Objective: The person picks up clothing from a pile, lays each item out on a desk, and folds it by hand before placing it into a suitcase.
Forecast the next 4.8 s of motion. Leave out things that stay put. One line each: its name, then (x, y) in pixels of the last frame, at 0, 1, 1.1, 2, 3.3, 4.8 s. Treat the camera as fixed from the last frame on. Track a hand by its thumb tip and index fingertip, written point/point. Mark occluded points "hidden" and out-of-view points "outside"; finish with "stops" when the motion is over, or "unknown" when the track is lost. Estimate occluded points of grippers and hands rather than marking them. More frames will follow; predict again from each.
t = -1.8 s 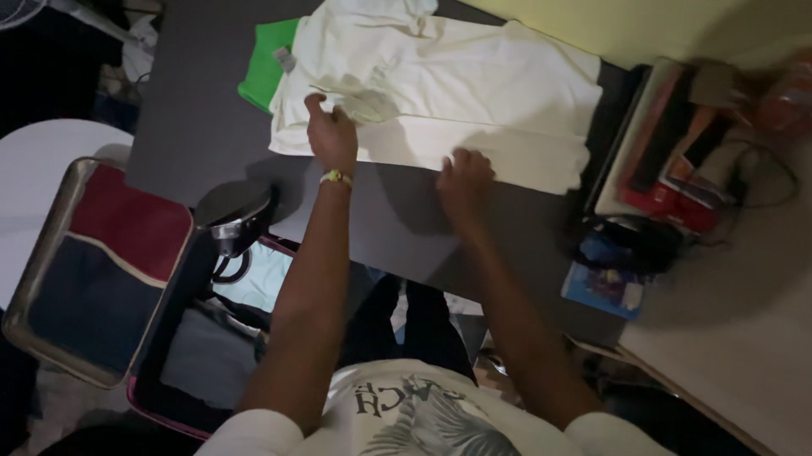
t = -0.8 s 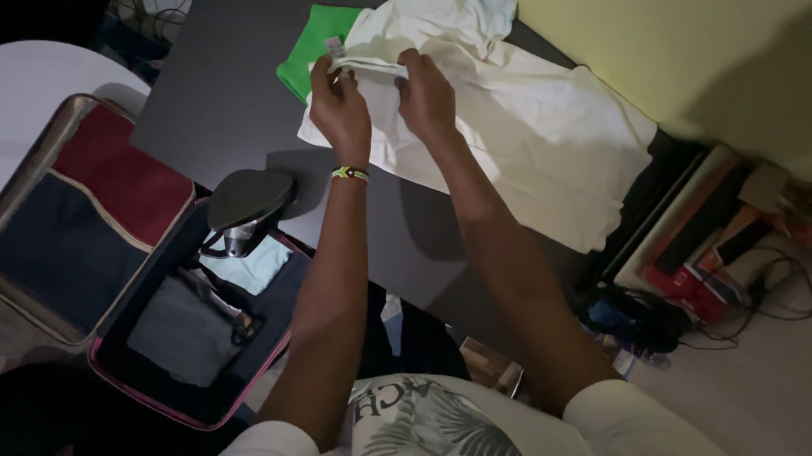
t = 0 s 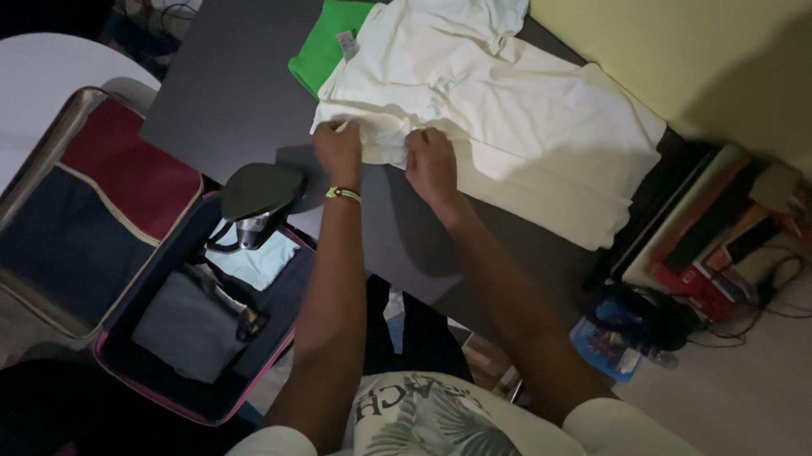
white T-shirt: (488, 120) (493, 122) (496, 121) (480, 135) (482, 173) (448, 143)
left hand: (353, 121)/(335, 120) (343, 111)/(324, 84) (352, 124)/(339, 100) (455, 171)/(462, 141) (457, 184)/(439, 163) (389, 56)/(370, 38)
right hand: (412, 152)/(407, 144) (413, 126)/(423, 123) (411, 131)/(421, 129) (478, 182)/(513, 159) (535, 244)/(560, 241) outside

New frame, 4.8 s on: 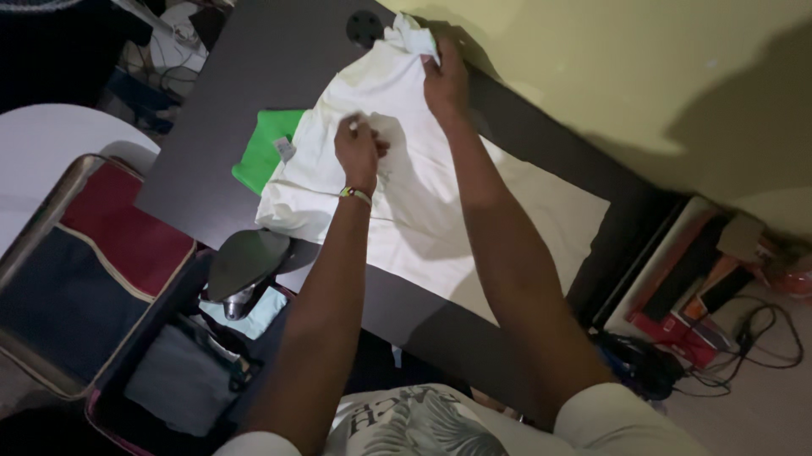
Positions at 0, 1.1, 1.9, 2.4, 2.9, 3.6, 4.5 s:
white T-shirt: (425, 203) (425, 208) (440, 226) (432, 233) (443, 239) (455, 237) (425, 231)
left hand: (366, 127)/(349, 109) (498, 177)/(487, 151) (440, 186)/(443, 155) (419, 211)/(424, 186) (438, 214)/(439, 202) (472, 216)/(463, 181) (343, 162)/(335, 147)
right hand: (425, 51)/(433, 31) (525, 187)/(539, 162) (577, 221)/(580, 215) (547, 275)/(551, 267) (522, 268)/(531, 258) (535, 247)/(577, 235) (379, 210)/(375, 186)

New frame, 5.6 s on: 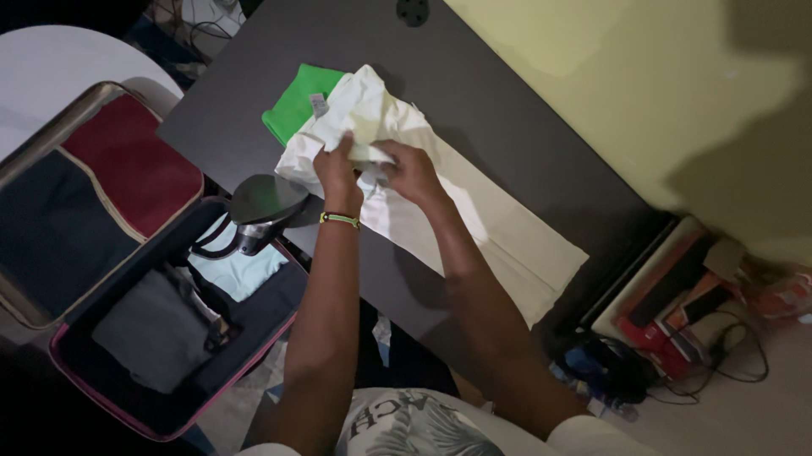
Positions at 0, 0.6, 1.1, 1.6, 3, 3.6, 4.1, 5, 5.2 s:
white T-shirt: (429, 203) (429, 196) (421, 200) (427, 193) (423, 198) (414, 169) (413, 165) (412, 178) (412, 185)
green folding board: (297, 101) (297, 101) (297, 101) (297, 101) (297, 101) (338, 23) (343, 10) (376, 53) (376, 53)
left hand: (335, 132)/(348, 131) (332, 151)/(324, 158) (364, 96)/(364, 113) (355, 96)/(339, 81) (386, 159)/(352, 141) (396, 111)/(365, 84) (401, 117)/(377, 83) (418, 248)/(405, 210) (406, 258)/(398, 224)
right hand: (382, 164)/(374, 141) (352, 132)/(349, 110) (420, 106)/(387, 114) (400, 129)/(397, 103) (405, 152)/(392, 132) (410, 114)/(414, 85) (416, 104)/(422, 73) (433, 246)/(448, 223) (428, 260)/(445, 238)

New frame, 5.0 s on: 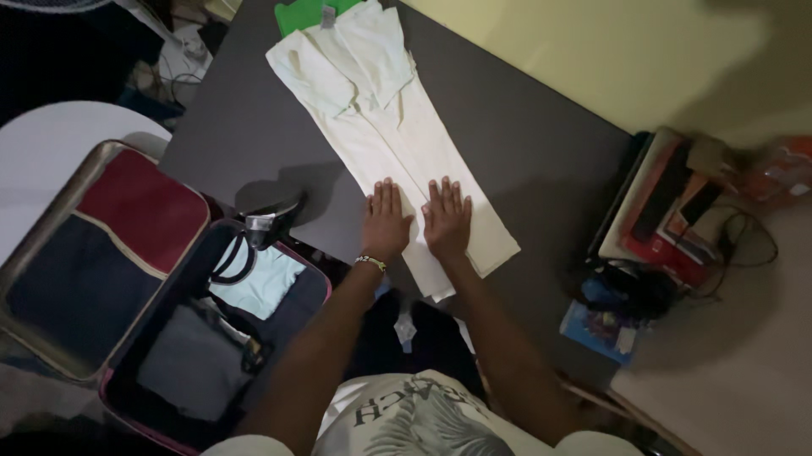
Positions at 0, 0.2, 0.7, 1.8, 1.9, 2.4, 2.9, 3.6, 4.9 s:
white T-shirt: (391, 149) (393, 156) (403, 175) (413, 205) (413, 204) (419, 213) (405, 188) (389, 150) (392, 148)
left hand: (412, 215)/(392, 183) (404, 228)/(389, 197) (420, 274)/(401, 256) (429, 317)/(426, 316) (430, 316)/(426, 314) (418, 304)/(408, 290) (382, 233)/(387, 232) (351, 164)/(351, 183) (366, 183)/(365, 174)
right hand: (426, 208)/(434, 183) (424, 222)/(434, 197) (452, 264)/(455, 238) (480, 285)/(500, 270) (473, 283)/(483, 270) (493, 264)/(500, 239) (469, 193)/(466, 194) (422, 134)/(429, 139) (407, 149)/(407, 147)

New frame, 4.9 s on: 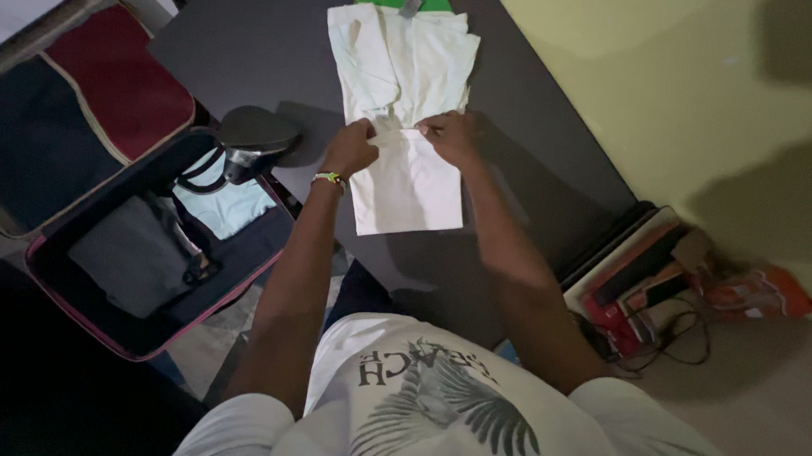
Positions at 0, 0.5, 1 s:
white T-shirt: (406, 123) (406, 127) (410, 144)
left hand: (367, 149)/(369, 139) (364, 158)/(369, 148) (384, 214)/(399, 180)
right hand: (421, 129)/(421, 127) (442, 143)/(446, 125) (430, 202)/(439, 183)

